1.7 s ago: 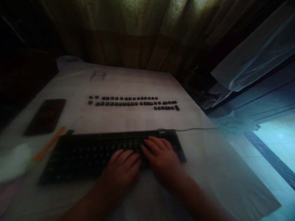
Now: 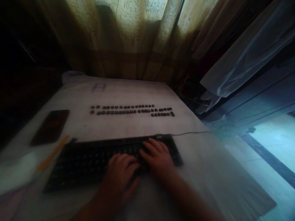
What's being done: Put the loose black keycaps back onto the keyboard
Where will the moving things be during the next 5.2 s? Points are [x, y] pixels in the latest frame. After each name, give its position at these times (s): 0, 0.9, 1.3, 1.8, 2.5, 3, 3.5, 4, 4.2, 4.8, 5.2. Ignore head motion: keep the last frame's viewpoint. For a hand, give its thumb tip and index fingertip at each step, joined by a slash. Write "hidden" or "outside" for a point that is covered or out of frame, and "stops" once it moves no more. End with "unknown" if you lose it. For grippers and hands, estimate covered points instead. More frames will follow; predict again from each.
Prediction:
left hand: [135, 175]/[141, 168] [134, 175]/[141, 168] [134, 176]/[141, 168] [134, 176]/[141, 168] [133, 172]/[141, 168] [133, 171]/[141, 167] [139, 172]/[144, 158] [144, 170]/[146, 156] [142, 172]/[146, 157] [140, 170]/[142, 159] [143, 165]/[143, 158]
right hand: [144, 158]/[139, 152] [146, 163]/[139, 157] [145, 163]/[136, 156] [153, 151]/[143, 146] [148, 154]/[142, 152] [158, 138]/[157, 138] [164, 140]/[161, 139] [166, 141]/[162, 141] stops

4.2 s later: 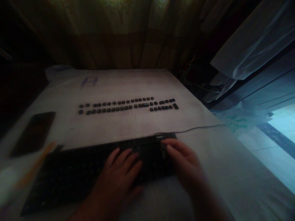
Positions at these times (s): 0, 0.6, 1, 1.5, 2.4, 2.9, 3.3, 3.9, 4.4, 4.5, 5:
left hand: [138, 181]/[142, 164] [135, 180]/[138, 166] [137, 176]/[138, 165] [134, 174]/[135, 163] [133, 172]/[138, 169] [129, 188]/[136, 177] [126, 187]/[135, 177] [129, 186]/[135, 177] stops
right hand: [166, 146]/[161, 145] [166, 146]/[162, 145] [166, 146]/[162, 145] [166, 146]/[162, 144] [162, 148]/[158, 146] [155, 150]/[153, 144] [147, 151]/[143, 149] [143, 152]/[137, 151] [141, 158]/[133, 152] [143, 163]/[133, 153] [142, 163]/[135, 155]

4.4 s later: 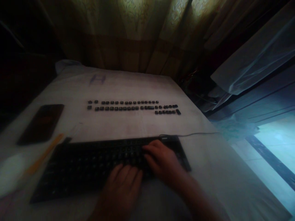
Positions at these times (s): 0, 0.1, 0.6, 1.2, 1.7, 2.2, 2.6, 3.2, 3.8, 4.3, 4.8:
left hand: [137, 182]/[142, 173] [137, 181]/[142, 173] [137, 182]/[142, 172] [136, 185]/[142, 174] [136, 182]/[142, 173] [141, 200]/[145, 196] [136, 184]/[140, 181] [143, 177]/[144, 155] [148, 179]/[147, 158] [151, 177]/[148, 158] [148, 176]/[148, 160]
right hand: [148, 155]/[141, 149] [150, 160]/[141, 150] [148, 161]/[141, 153] [146, 156]/[143, 158] [156, 151]/[149, 151] [156, 161]/[147, 159] [171, 152]/[163, 148] [184, 147]/[178, 143] stops

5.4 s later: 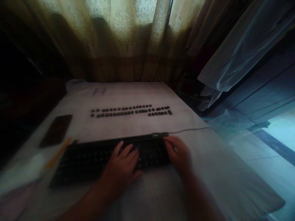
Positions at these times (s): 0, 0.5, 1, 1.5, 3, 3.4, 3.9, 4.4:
left hand: [141, 168]/[141, 156] [136, 153]/[137, 149] [137, 156]/[138, 148] [137, 155]/[137, 148] [141, 161]/[140, 156] [140, 161]/[139, 158] [142, 160]/[142, 156] [126, 158]/[129, 153]

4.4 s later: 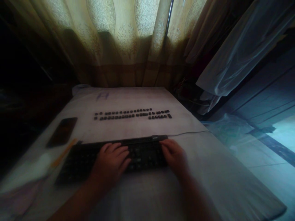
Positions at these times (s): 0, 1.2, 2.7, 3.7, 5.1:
left hand: [127, 157]/[129, 154] [126, 176]/[132, 162] [104, 163]/[105, 153] [127, 168]/[126, 152] unknown
right hand: [164, 145]/[159, 143] [163, 146]/[157, 144] [166, 143]/[162, 140] [165, 145]/[162, 144] [150, 117]/[149, 118]

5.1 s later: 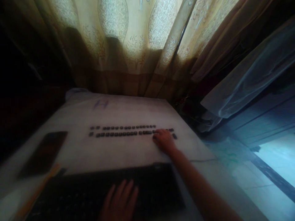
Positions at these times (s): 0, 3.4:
right hand: [155, 137]/[154, 137] [147, 193]/[142, 187]

